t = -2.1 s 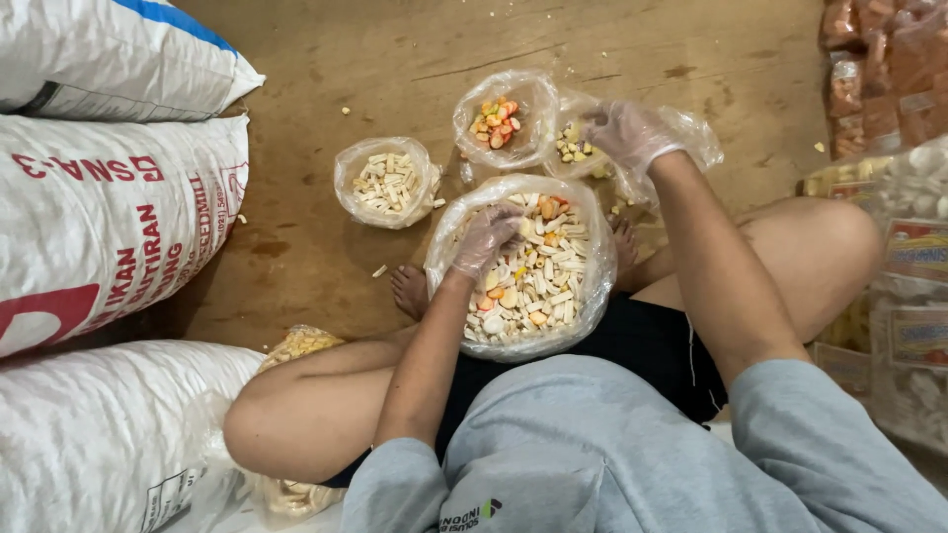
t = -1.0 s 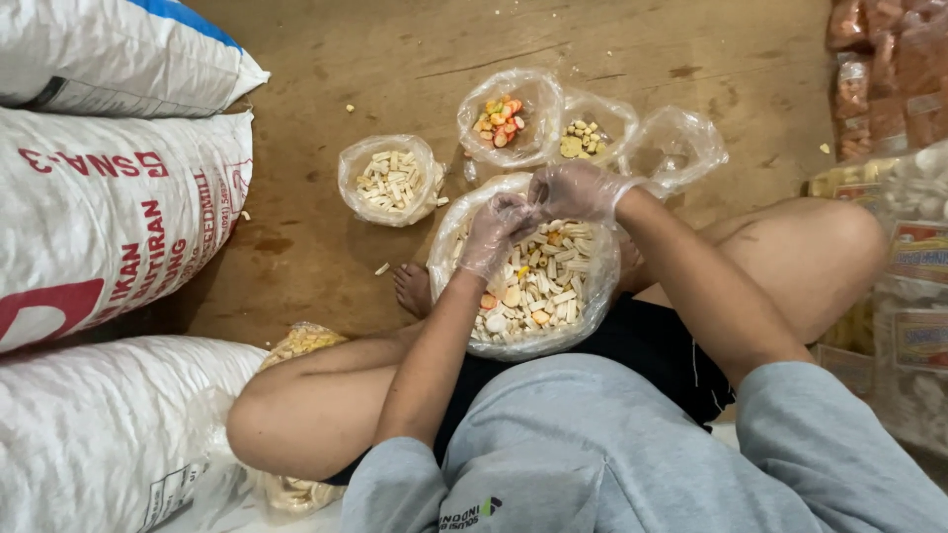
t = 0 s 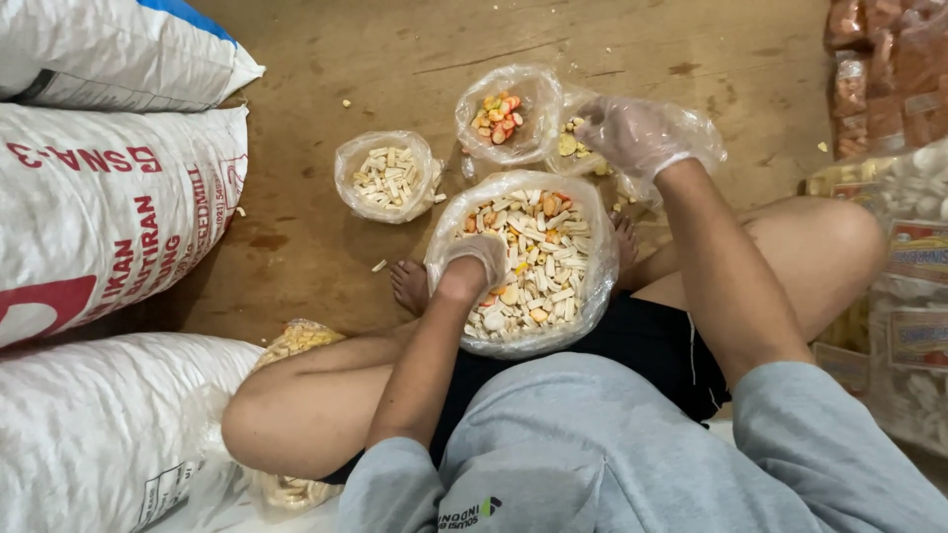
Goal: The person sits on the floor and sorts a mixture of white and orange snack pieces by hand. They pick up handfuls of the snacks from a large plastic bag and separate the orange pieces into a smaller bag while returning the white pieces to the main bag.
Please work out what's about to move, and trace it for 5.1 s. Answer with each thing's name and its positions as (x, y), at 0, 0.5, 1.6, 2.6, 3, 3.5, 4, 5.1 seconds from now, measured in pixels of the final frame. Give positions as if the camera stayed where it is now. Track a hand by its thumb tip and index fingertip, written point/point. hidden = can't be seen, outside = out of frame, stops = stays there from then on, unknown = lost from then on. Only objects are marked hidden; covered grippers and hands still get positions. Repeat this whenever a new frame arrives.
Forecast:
small bunch of white snack sticks: hidden hidden hidden hidden (524, 188) (526, 184) (558, 149) hidden
left hand: (494, 273)/(483, 278) (529, 200)/(522, 179) (504, 237)/(504, 238) (510, 222)/(510, 220) (513, 197)/(506, 195) (525, 186)/(514, 185) (519, 203)/(515, 201) (520, 250)/(518, 243)
right hand: (577, 134)/(580, 123) (537, 190)/(536, 177) (541, 243)/(549, 240) (526, 234)/(521, 224) (531, 208)/(525, 181) (520, 205)/(515, 179) (550, 172)/(546, 149) (415, 185)/(398, 135)

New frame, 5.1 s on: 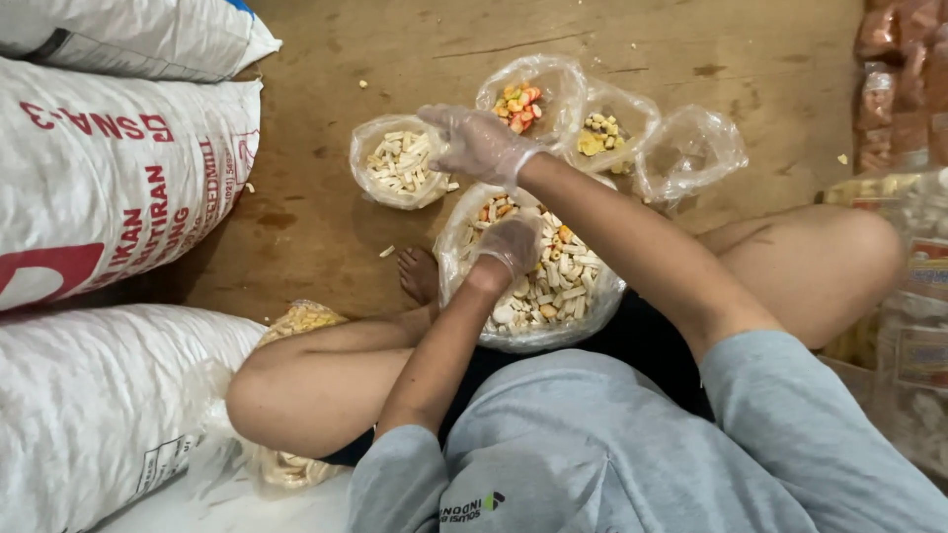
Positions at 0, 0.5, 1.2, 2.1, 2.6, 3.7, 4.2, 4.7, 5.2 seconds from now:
left hand: (531, 245)/(529, 238) (512, 242)/(500, 236) (519, 222)/(510, 217) (515, 221)/(503, 222) (530, 200)/(517, 210) (520, 211)/(519, 213) (495, 222)/(487, 219) (506, 227)/(498, 222) (514, 230)/(500, 224)
right hand: (431, 174)/(416, 122) (539, 222)/(552, 218) (535, 211)/(538, 215) (551, 165)/(543, 147) (517, 221)/(521, 210) (560, 125)/(568, 101) (525, 198)/(532, 213) (522, 202)/(526, 215) (526, 245)/(528, 233)

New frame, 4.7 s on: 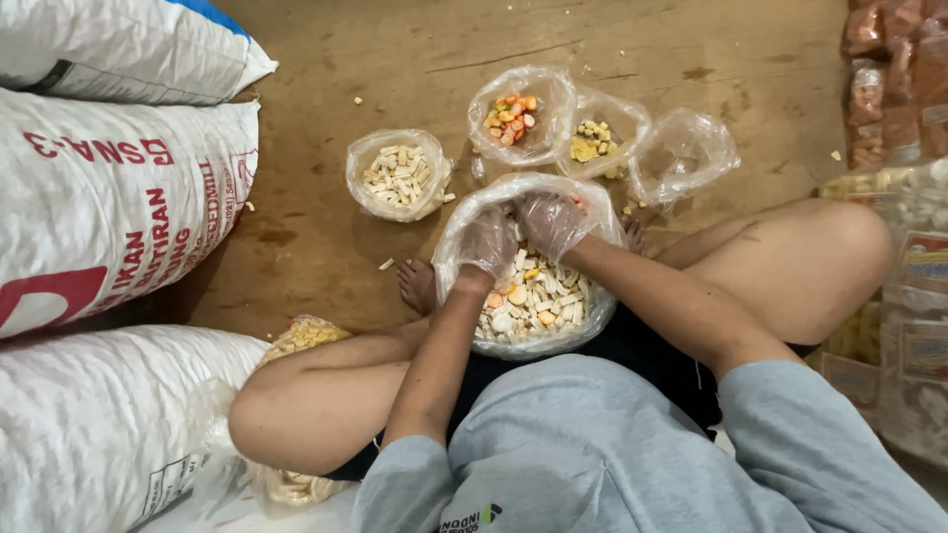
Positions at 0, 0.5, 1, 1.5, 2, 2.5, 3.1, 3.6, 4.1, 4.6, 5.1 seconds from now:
left hand: (500, 237)/(492, 232) (508, 240)/(495, 234) (522, 266)/(499, 244) (508, 247)/(494, 242) (510, 244)/(504, 241) (527, 246)/(514, 244) (517, 246)/(505, 242) (508, 239)/(504, 250) (501, 244)/(496, 247) (504, 230)/(500, 233) (530, 220)/(526, 228)
right hand: (514, 211)/(519, 225) (520, 254)/(522, 242) (530, 242)/(527, 225) (534, 217)/(537, 208) (522, 201)/(519, 206) (502, 220)/(491, 211) (411, 124)/(422, 140) (534, 259)/(538, 244) (553, 249)/(552, 239) (535, 191)/(519, 200) (537, 198)/(523, 192)

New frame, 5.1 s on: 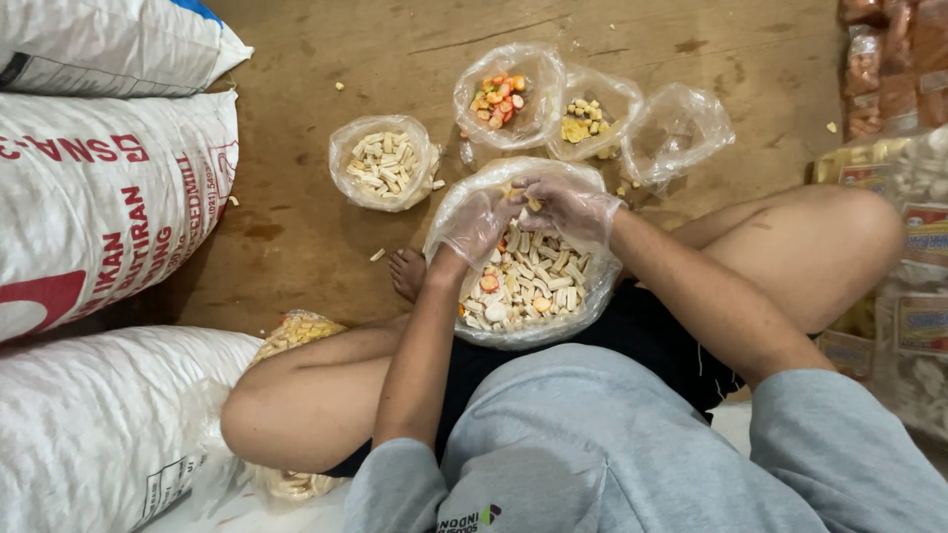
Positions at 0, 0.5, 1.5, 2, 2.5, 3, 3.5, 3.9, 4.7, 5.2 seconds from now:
left hand: (521, 210)/(517, 217) (531, 217)/(521, 214) (525, 221)/(524, 220) (511, 216)/(508, 206) (502, 225)/(506, 219) (492, 226)/(486, 221) (486, 221)/(480, 223) (472, 219)/(458, 212) (523, 224)/(525, 207) (525, 211)/(524, 204)
right hand: (527, 186)/(513, 179) (523, 210)/(513, 196) (556, 156)/(555, 149) (589, 111)/(592, 113) (508, 221)/(513, 220) (518, 191)/(528, 202) (529, 202)/(525, 187) (550, 114)/(548, 103) (531, 217)/(512, 204) (539, 210)/(527, 212)

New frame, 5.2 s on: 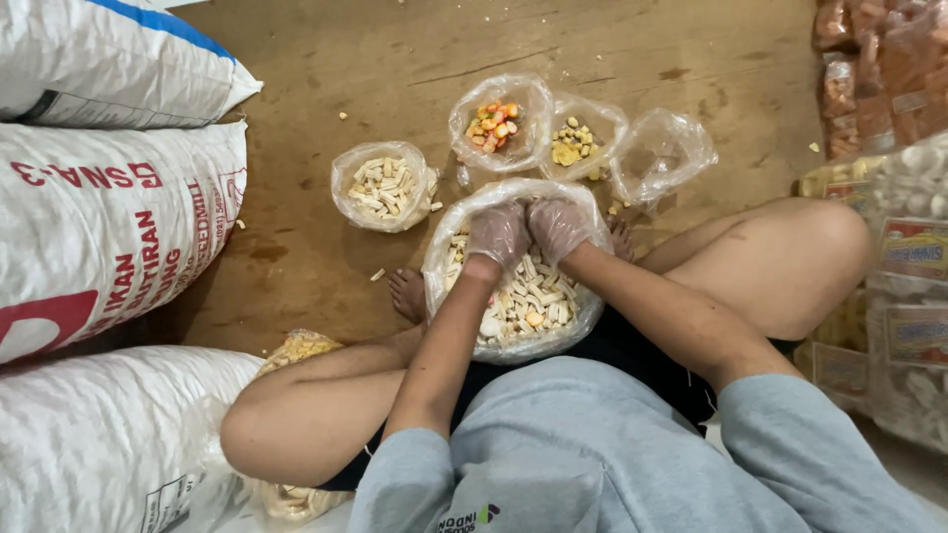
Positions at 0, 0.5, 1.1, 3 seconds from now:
left hand: (520, 230)/(519, 223) (468, 224)/(482, 226) (505, 247)/(500, 241) (479, 221)/(492, 218)

